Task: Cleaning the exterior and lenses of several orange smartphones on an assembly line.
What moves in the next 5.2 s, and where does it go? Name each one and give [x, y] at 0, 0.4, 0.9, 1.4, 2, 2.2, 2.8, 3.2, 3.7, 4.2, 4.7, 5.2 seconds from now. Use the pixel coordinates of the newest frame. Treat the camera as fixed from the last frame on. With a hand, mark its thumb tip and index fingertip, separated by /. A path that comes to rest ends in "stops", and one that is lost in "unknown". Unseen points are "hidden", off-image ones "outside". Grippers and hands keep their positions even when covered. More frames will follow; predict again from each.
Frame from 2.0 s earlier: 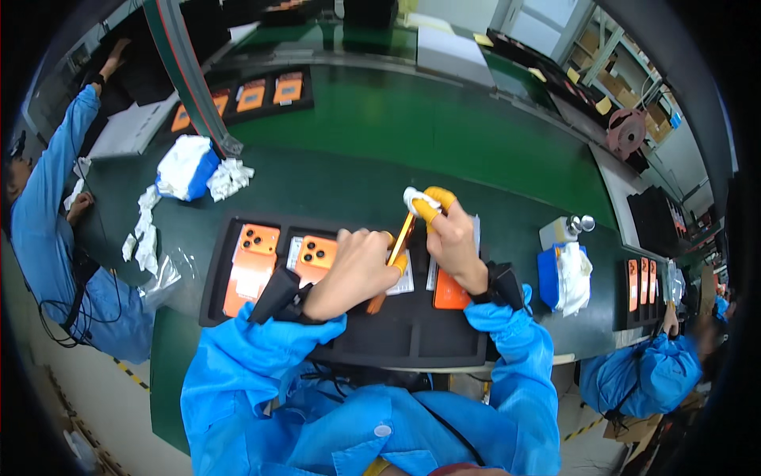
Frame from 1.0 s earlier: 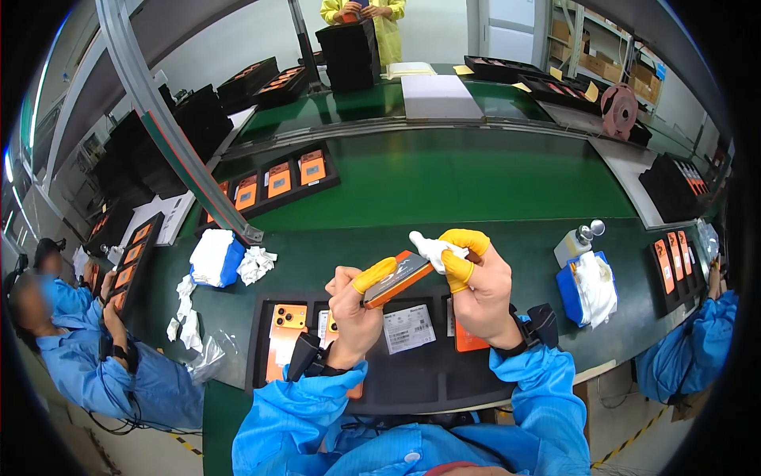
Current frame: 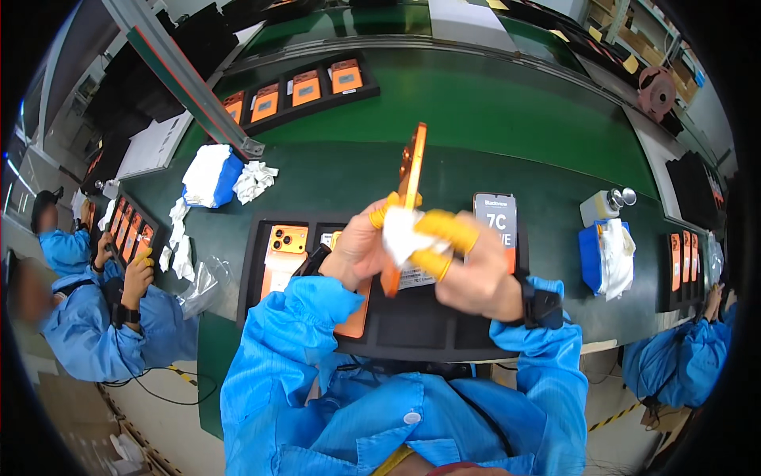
orange smartphone: [405, 205] [414, 237] [415, 200] [413, 189] [414, 199] [414, 187] [416, 225] [417, 243] stops
orange smartphone: [348, 292] [348, 292] [348, 292] [348, 292] [348, 292] [348, 292] [348, 292] [348, 292] [346, 280] [345, 247] [351, 251] [345, 259]
white cleaning wipe: [404, 234] [443, 160] [426, 193] [411, 207] [443, 165] [408, 212] [523, 129] [627, 180] [633, 198] [489, 186] [375, 222] [371, 197]
left hand: [389, 193]/[415, 197] [401, 207]/[428, 208] [393, 200]/[421, 196] [391, 202]/[413, 198] [394, 200]/[415, 202] [392, 195]/[415, 194] [436, 234]/[411, 225] [337, 297]/[322, 282] [351, 317]/[322, 304] [351, 280]/[336, 270] [353, 306]/[345, 300] [353, 305]/[343, 302]
right hand: [427, 265]/[411, 249] [458, 189]/[446, 169] [438, 230]/[426, 202] [426, 239]/[414, 216] [454, 201]/[441, 175] [422, 242]/[411, 226] [532, 161]/[523, 131] [630, 199]/[628, 182] [633, 217]/[630, 200] [513, 218]/[492, 195] [393, 259]/[381, 245] [389, 228]/[371, 212]

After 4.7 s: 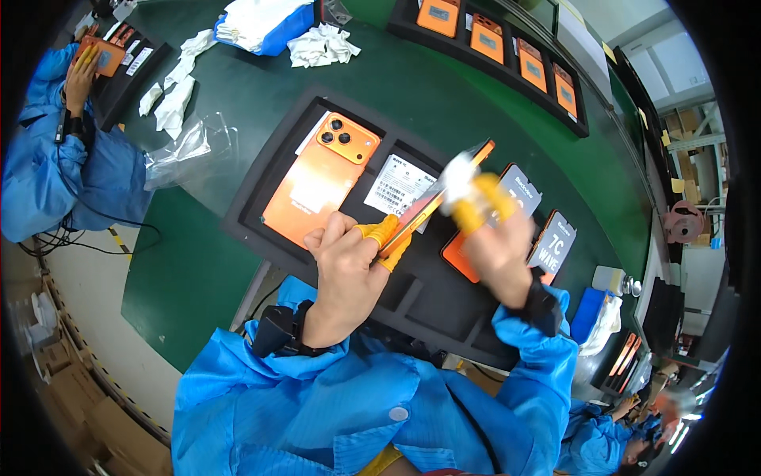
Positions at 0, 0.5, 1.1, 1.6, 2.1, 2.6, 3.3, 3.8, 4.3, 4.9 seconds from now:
orange smartphone: [433, 200] [417, 205] [429, 177] [476, 133] [472, 156] [482, 210] [469, 185] [447, 132] [440, 135] [461, 134]
white cleaning wipe: [459, 177] [472, 152] [485, 127] [543, 147] [552, 170] [572, 161] [554, 132] [477, 166] [488, 174] [443, 170]
left hand: [384, 252]/[379, 243] [384, 251]/[376, 243] [427, 178]/[423, 173] [452, 138]/[468, 120] [451, 153]/[468, 129] [481, 179]/[486, 196] [466, 151]/[477, 181] [432, 102]/[460, 127] [415, 111]/[441, 126] [420, 121]/[460, 136]
right hand: [455, 225]/[454, 205] [469, 192]/[467, 168] [489, 159]/[484, 130] [520, 190]/[543, 166] [541, 198]/[554, 178] [556, 187]/[577, 167] [534, 170]/[548, 146] [473, 209]/[480, 185] [487, 210]/[496, 181] [447, 218]/[452, 188]

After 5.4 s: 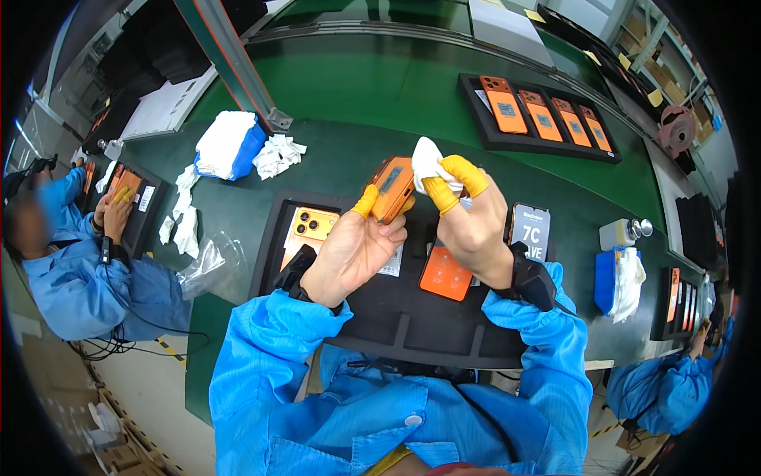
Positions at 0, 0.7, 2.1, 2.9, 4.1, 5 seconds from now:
orange smartphone: [394, 189] [362, 208] [406, 230] stops
orange smartphone: [307, 239] [307, 239] [323, 254] [316, 232] [318, 205] [356, 161]
white cleaning wipe: [428, 163] [449, 149] [639, 232] [471, 178] [360, 153] [401, 148]
left hand: [369, 187]/[394, 185] [360, 209]/[358, 202] [310, 272]/[281, 269] [334, 267]/[322, 247] [351, 224]/[332, 199] [360, 174]/[350, 153]
right hand: [440, 200]/[428, 175] [460, 176]/[449, 155] [641, 246]/[642, 231] [493, 207]/[473, 185] [381, 175]/[359, 161] [411, 188]/[399, 161]

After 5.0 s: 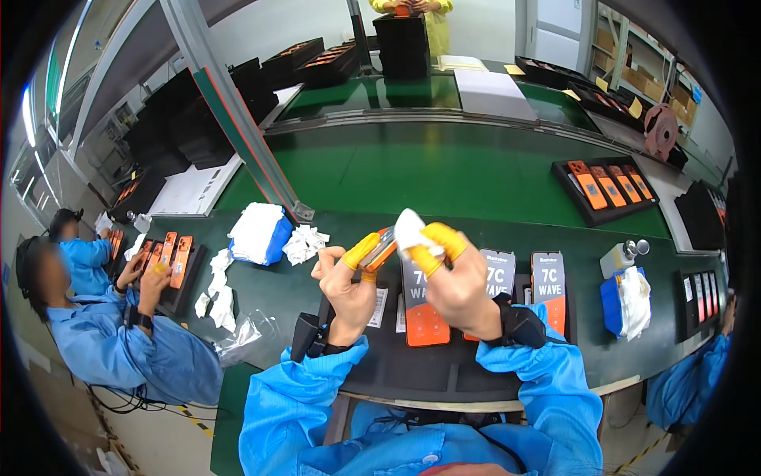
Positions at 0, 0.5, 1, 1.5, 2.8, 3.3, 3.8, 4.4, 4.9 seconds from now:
orange smartphone: [377, 250] [380, 288] [401, 298] [381, 273] [383, 259] [374, 247] [379, 250] [359, 283] [369, 270]
white cleaning wipe: [411, 233] [430, 227] [409, 231] [378, 272] [390, 248] [407, 227] [375, 276] [429, 240] [494, 308]
left hand: [379, 257]/[369, 240] [369, 269]/[384, 269] [384, 270]/[411, 267] [365, 251]/[388, 253] [364, 257]/[384, 250] [352, 256]/[370, 244] [352, 255]/[373, 249] [359, 293]/[346, 285] [453, 294]/[458, 271]
right hand: [423, 265]/[411, 244] [446, 247]/[431, 229] [438, 258]/[414, 239] [409, 286]/[389, 275] [414, 281]/[399, 259] [433, 253]/[412, 231] [396, 303]/[382, 288] [434, 257]/[410, 235] [504, 297]/[488, 299]

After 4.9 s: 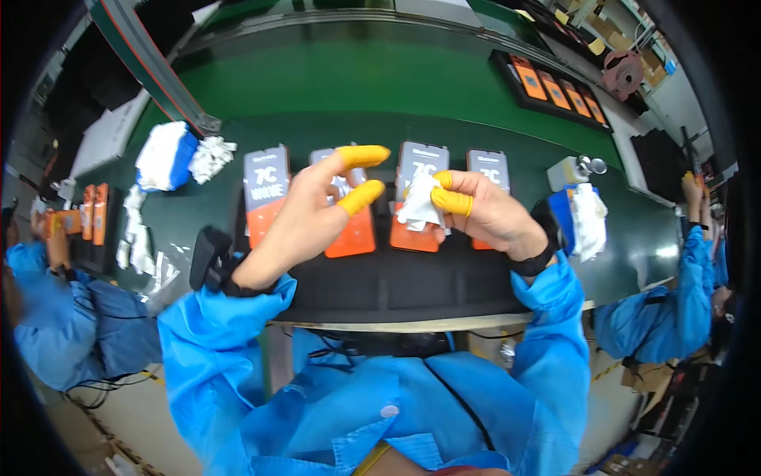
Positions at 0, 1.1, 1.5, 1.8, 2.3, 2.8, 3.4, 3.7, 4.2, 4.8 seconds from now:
white cleaning wipe: [420, 203] [547, 235] stops
folded white cleaning wipe: hidden [583, 209] [537, 215] [480, 255] [479, 234] [598, 142] [577, 146] [504, 156] [465, 194] [461, 158]
left hand: [373, 192]/[378, 165] [378, 320]/[406, 303] [446, 246]/[456, 230] [476, 245]/[483, 240] [467, 224]/[476, 216] [456, 318]/[467, 292] [437, 318]/[443, 284] [441, 314]/[442, 287] [434, 313]/[431, 303] [435, 309]/[433, 297]
right hand: [436, 194]/[416, 198] [598, 216]/[603, 206] [556, 216]/[552, 202] [508, 239]/[498, 230] [514, 210]/[492, 202] [595, 164]/[596, 154] [587, 159]/[588, 150] [519, 170]/[521, 158] [483, 218]/[483, 205] [477, 183]/[479, 171]

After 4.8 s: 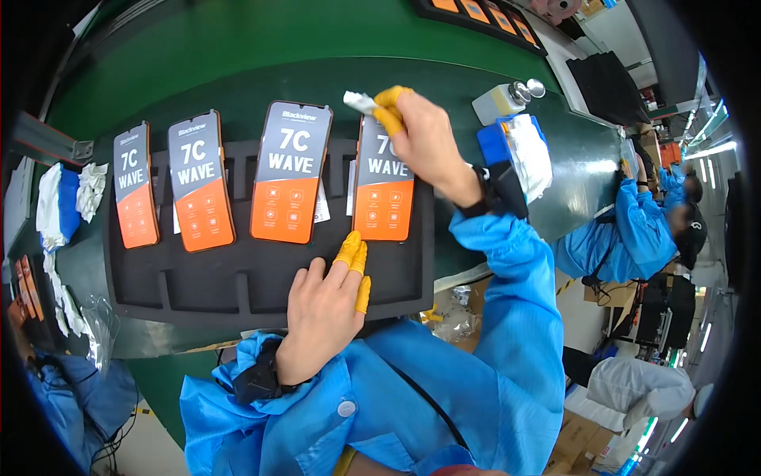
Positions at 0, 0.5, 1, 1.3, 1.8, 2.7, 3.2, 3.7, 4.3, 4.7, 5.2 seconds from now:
folded white cleaning wipe: [361, 104] [358, 244] [320, 92] [279, 204] [269, 108] [277, 94] [291, 253] [217, 159] [181, 164] [181, 194] [234, 238]
left hand: [361, 287]/[355, 275] [299, 273]/[299, 247] [260, 283]/[275, 251] [275, 286]/[282, 259] [275, 283]/[282, 258] [276, 285]/[280, 265] [208, 275]/[196, 247] [254, 319]/[249, 298] [254, 317]/[244, 312] [254, 315]/[245, 305] [257, 313]/[246, 292]
right hand: [385, 130]/[385, 116] [393, 242]/[383, 233] [339, 121]/[340, 109] [318, 193]/[310, 179] [296, 139]/[290, 126] [303, 120]/[298, 107] [325, 247]/[309, 246] [246, 171]/[234, 157] [213, 180]/[203, 173] [206, 195]/[195, 189] [268, 245]/[251, 235]

